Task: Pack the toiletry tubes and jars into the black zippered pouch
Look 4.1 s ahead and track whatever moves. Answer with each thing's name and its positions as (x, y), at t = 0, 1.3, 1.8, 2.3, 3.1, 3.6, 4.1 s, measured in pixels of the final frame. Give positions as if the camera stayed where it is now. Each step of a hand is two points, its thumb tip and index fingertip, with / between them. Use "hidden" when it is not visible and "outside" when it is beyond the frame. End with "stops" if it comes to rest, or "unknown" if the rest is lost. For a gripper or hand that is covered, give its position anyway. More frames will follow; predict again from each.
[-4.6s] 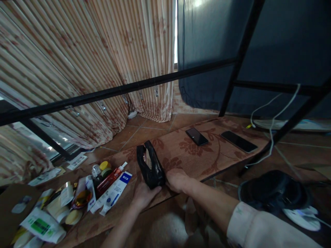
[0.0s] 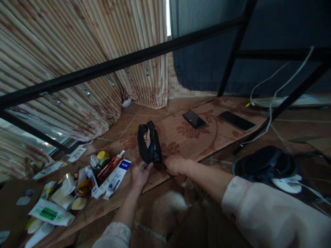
right hand: (169, 171)/(168, 166) (168, 171)/(165, 163) (167, 163)/(163, 154) (170, 170)/(168, 162) (171, 171)/(164, 159) (171, 171)/(165, 159) (171, 172)/(166, 161)

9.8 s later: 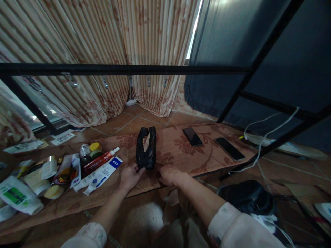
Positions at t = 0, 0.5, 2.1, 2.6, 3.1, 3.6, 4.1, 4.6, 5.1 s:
right hand: (160, 181)/(160, 174) (160, 182)/(160, 174) (160, 179)/(155, 166) (160, 179)/(155, 165) (160, 179)/(155, 165) (159, 180)/(156, 167) (160, 174)/(159, 168) (155, 161)/(151, 146) (154, 164)/(148, 152)

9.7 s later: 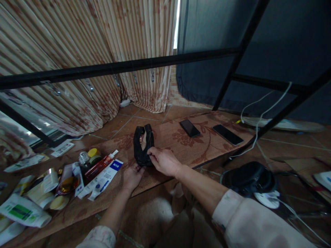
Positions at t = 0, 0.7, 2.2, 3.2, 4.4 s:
right hand: (152, 157)/(148, 154) (156, 154)/(152, 149) (154, 159)/(146, 152) (154, 156)/(148, 148) (159, 154)/(159, 157)

